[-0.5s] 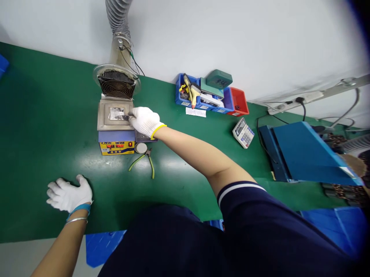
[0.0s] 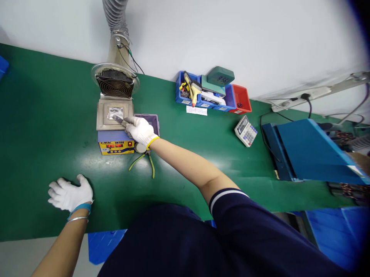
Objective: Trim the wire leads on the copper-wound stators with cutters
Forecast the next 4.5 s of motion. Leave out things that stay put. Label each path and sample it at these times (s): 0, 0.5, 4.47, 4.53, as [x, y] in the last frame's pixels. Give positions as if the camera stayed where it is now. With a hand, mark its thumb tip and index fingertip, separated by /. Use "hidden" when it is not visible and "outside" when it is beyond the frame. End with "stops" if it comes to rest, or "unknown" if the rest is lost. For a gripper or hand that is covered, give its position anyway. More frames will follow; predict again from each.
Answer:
flat metal scraper: [123, 120] [121, 124] [104, 125] [104, 124]
left hand: [82, 176]/[65, 177] [82, 176]/[66, 177] [106, 126]/[106, 132] [106, 127]/[107, 132]

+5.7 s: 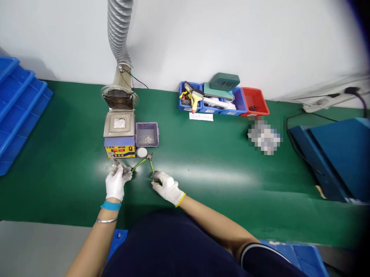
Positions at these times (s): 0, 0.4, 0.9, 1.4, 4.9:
flat metal scraper: [119, 165] [116, 143] [120, 142] [120, 142] hidden
blue plastic stool: [119, 240] [119, 240] [119, 240] [118, 250] hidden
left hand: [121, 161]/[124, 164] [122, 140]/[126, 142] [129, 206]/[132, 211] [117, 271]/[113, 272] unknown
right hand: [153, 182]/[150, 178] [152, 181]/[149, 176] [173, 212]/[170, 204] [156, 244]/[145, 225] [263, 253]/[263, 247]

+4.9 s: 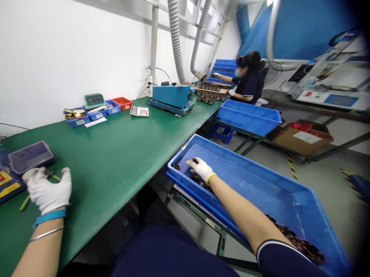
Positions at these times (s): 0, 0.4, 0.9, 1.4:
bunch of three copper-wound stators: [195, 176] [146, 160] [127, 166] [127, 166]
right hand: [188, 162]/[189, 161] [144, 168]/[144, 157] [136, 142]/[137, 134] [126, 123]/[129, 118]

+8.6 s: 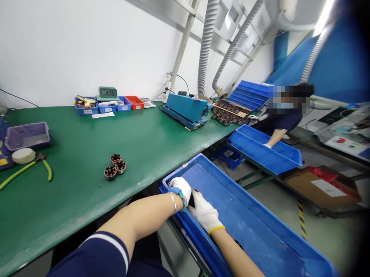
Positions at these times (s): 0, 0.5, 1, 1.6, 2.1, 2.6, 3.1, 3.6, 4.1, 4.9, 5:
bunch of copper-wound stators: [191, 200] [190, 199] [193, 196] [116, 168] [109, 161] hidden hidden hidden [96, 165] stops
bunch of copper-wound stators: hidden hidden hidden [232, 242] [232, 242] [232, 242] [232, 238] [222, 215] [221, 218] [208, 191] [174, 177]
right hand: [187, 203]/[188, 189] [187, 202]/[188, 190] [193, 199]/[191, 186] [115, 175]/[114, 160] [128, 171]/[130, 162] [229, 234]/[243, 202] [228, 250]/[240, 225] [216, 225]/[228, 212] [216, 221]/[219, 215] [203, 197]/[206, 184] [172, 185]/[175, 170]

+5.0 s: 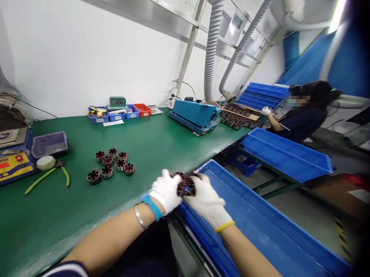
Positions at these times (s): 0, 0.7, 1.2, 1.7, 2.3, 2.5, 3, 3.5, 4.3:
bunch of copper-wound stators: [186, 185] hidden hidden hidden [122, 162] [122, 162] hidden hidden hidden
bunch of copper-wound stators: outside outside outside outside [244, 236] [206, 202] [120, 176] [101, 159] [97, 160]
right hand: [185, 194]/[187, 178] [209, 210]/[220, 183] outside outside/[275, 264] [238, 246]/[240, 222] [202, 213]/[202, 187] [124, 193]/[136, 158] [108, 174]/[125, 148] [100, 214]/[107, 179]

